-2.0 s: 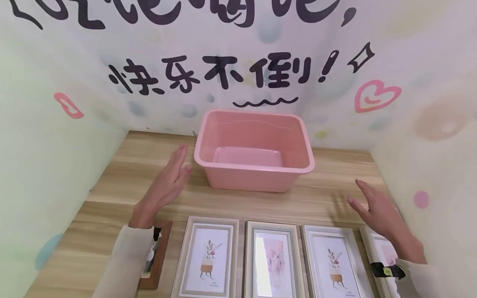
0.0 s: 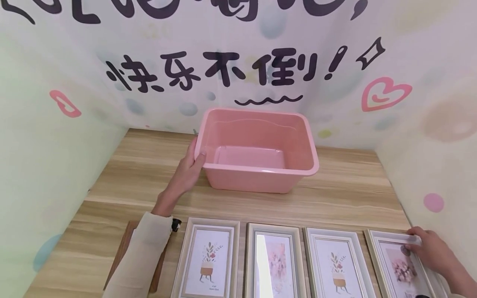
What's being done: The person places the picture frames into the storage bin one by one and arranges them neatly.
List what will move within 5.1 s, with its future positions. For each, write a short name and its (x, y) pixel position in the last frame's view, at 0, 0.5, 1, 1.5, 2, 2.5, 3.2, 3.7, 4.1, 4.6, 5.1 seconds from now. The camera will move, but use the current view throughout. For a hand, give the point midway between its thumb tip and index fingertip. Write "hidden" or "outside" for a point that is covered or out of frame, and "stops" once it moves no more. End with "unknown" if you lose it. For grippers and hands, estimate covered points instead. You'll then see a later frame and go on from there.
white picture frame with pink flower photo: (403, 269) (405, 259) (406, 237) (397, 183) (385, 157) (379, 122) (338, 109) (312, 126) (304, 136) (299, 142) (298, 147)
right hand: (406, 239) (416, 223) (419, 196) (428, 160) (416, 124) (422, 94) (372, 85) (336, 102) (321, 117) (311, 126) (309, 138)

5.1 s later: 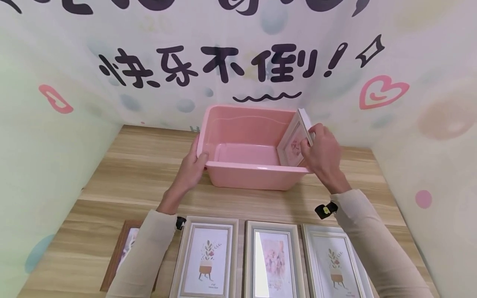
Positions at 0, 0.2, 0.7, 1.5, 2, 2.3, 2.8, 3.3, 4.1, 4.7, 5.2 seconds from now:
silver-white picture frame with plant drawing: (335, 266) (335, 266) (335, 266) (335, 266) (335, 266) (335, 266) (336, 267) (337, 255) (347, 223) (356, 188) (351, 167)
right hand: (308, 135) (305, 132) (304, 131) (328, 172) (323, 213) (318, 229) (318, 233) (325, 218) (345, 189) (363, 161) (370, 135)

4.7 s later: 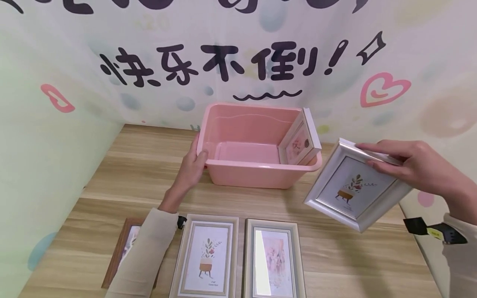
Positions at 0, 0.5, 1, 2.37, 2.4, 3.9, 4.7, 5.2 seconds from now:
silver-white picture frame with plant drawing: (356, 185) (350, 165) (339, 132) (300, 124) (299, 125) (289, 140) stops
right hand: (363, 159) (370, 133) (370, 96) (320, 99) (319, 99) (297, 118) (292, 126) (295, 126)

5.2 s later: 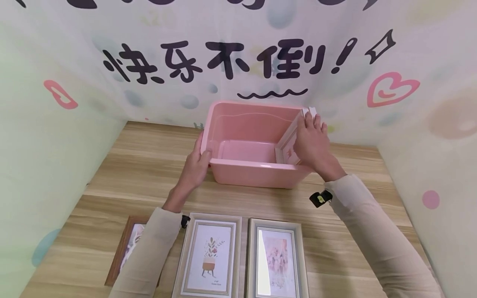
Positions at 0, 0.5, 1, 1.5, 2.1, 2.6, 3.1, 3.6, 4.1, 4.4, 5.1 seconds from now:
champagne picture frame with pink flower photo: (277, 261) (277, 261) (277, 261) (277, 261) (277, 261) (277, 261) (279, 259) (281, 250) (284, 235) (281, 230) (291, 205)
right hand: (300, 125) (300, 129) (305, 153) (292, 188) (276, 215) (273, 228) (274, 222) (279, 211) (284, 199) (284, 191) (298, 176)

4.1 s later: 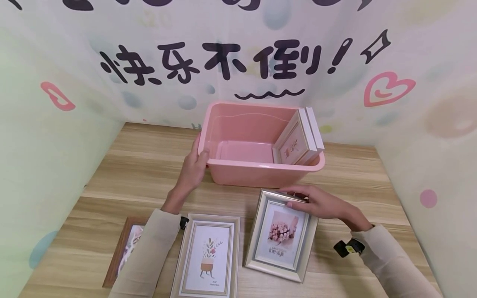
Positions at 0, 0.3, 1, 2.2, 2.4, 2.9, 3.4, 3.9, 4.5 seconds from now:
champagne picture frame with pink flower photo: (282, 235) (279, 230) (287, 205) (300, 134) (299, 122) (296, 112) (285, 126) (283, 135) (282, 138)
right hand: (282, 199) (282, 191) (295, 175) (333, 101) (338, 89) (325, 89) (305, 101) (289, 116) (285, 118)

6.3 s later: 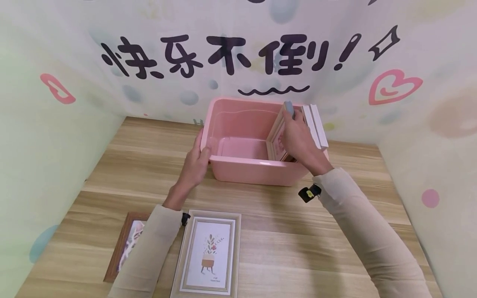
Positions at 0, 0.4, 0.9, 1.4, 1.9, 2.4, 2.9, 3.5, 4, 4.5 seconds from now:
beige picture frame with plant drawing: (209, 253) (209, 253) (209, 253) (209, 253) (209, 253) (209, 253) (209, 255) (214, 253) (227, 243) (235, 236)
right hand: (285, 118) (283, 120) (290, 121) (285, 126) (247, 174) (228, 206) (220, 218) (228, 216) (234, 205) (240, 200)

